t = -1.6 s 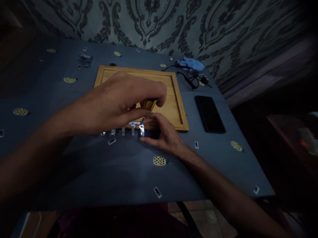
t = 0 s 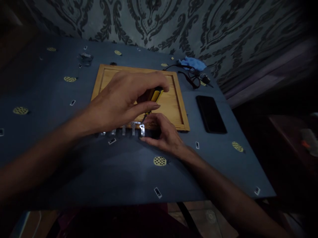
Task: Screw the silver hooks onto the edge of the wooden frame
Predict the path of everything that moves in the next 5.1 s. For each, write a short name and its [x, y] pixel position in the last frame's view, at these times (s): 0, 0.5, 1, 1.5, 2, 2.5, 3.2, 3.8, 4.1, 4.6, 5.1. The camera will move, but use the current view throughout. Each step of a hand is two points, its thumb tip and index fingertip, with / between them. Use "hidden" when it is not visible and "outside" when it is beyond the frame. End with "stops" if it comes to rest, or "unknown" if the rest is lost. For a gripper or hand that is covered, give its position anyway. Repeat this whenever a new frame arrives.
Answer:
yellow-handled screwdriver: [153, 101] [154, 104] [149, 95] [149, 100] [153, 101] [150, 101] [148, 98] [156, 115] [156, 117] [154, 108] [136, 109]
left hand: [159, 103]/[168, 91] [157, 104]/[175, 99] [161, 96]/[163, 83] [158, 103]/[164, 91] [160, 105]/[169, 97] [161, 104]/[172, 86] [171, 96]/[169, 94] [222, 58]/[157, 103] [239, 62]/[157, 103] unknown

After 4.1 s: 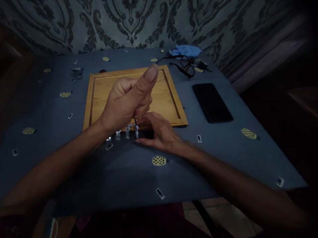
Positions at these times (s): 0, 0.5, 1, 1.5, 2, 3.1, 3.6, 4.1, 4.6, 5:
yellow-handled screwdriver: [136, 120] [120, 116] [107, 118] [109, 104] stops
right hand: [134, 141]/[135, 122] [133, 144]/[134, 119] [134, 143]/[134, 119] [134, 141]/[134, 119] [135, 140]/[135, 120] [142, 121]/[141, 119] stops

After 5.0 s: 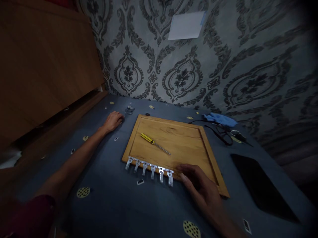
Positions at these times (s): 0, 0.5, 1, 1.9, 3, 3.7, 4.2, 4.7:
small metal screw: hidden hidden hidden [144, 146] [153, 155] [156, 163] [158, 169] [172, 170]
left hand: [125, 121]/[124, 116] [124, 124]/[123, 119] [132, 131]/[130, 129] [147, 147]/[139, 142] [155, 159]/[148, 149] [158, 168]/[152, 157] [160, 161]/[152, 161] [163, 177]/[160, 169]
right hand: [181, 174]/[178, 169] [181, 174]/[178, 169] [179, 175]/[177, 170] [144, 149]/[140, 145] [152, 157]/[154, 156] [155, 164]/[156, 163] [157, 170]/[159, 169] [173, 170]/[172, 169]

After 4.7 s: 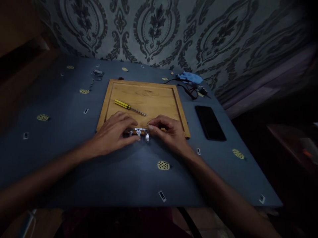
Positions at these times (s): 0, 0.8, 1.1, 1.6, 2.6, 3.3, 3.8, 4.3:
left hand: [139, 135]/[137, 129] [147, 142]/[141, 131] [147, 142]/[142, 131] [147, 141]/[142, 131] [147, 142]/[141, 132] [148, 142]/[142, 131] [147, 141]/[142, 131] [149, 143]/[141, 131]
right hand: [149, 126]/[148, 126] [152, 131]/[149, 131] [150, 131]/[145, 130] [149, 132]/[145, 131] [149, 133]/[143, 130] [149, 134]/[145, 132] [149, 134]/[146, 132] [151, 129]/[152, 131]

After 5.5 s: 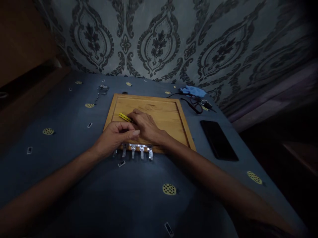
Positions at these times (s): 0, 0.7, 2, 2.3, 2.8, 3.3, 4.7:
yellow-handled screwdriver: [130, 120] [171, 133] [173, 145] [171, 145] [162, 146] [157, 141] [164, 138]
left hand: [143, 132]/[133, 138] [151, 167]/[145, 146] [151, 161]/[144, 148] [151, 161]/[144, 148] [150, 161]/[145, 147] [149, 161]/[144, 148] [175, 137]/[171, 135]
right hand: [127, 128]/[126, 122] [170, 130]/[172, 128] [170, 144]/[172, 140] [168, 145]/[170, 140] [158, 145]/[161, 142] [152, 140]/[160, 141] [152, 145]/[158, 147]

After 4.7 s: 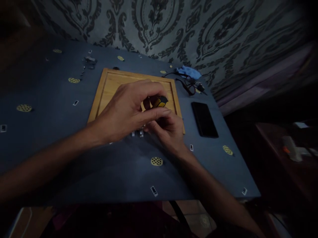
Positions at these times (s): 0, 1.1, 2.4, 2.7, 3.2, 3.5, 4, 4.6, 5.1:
yellow-handled screwdriver: [156, 108] [155, 110] [154, 106] [153, 106] [153, 107] [153, 110] [151, 111] [151, 108] [149, 105]
left hand: [168, 107]/[164, 106] [160, 106]/[163, 96] [160, 104]/[166, 90] [159, 104]/[166, 91] [159, 104]/[166, 93] [159, 105]/[168, 96] [154, 107]/[167, 95] [161, 104]/[159, 97] [156, 103]/[158, 94]
right hand: [144, 117]/[149, 121] [143, 127]/[143, 130] [144, 127]/[143, 128] [148, 128]/[143, 119] [144, 128]/[143, 117] [143, 128]/[141, 119] [142, 128]/[142, 117] stops

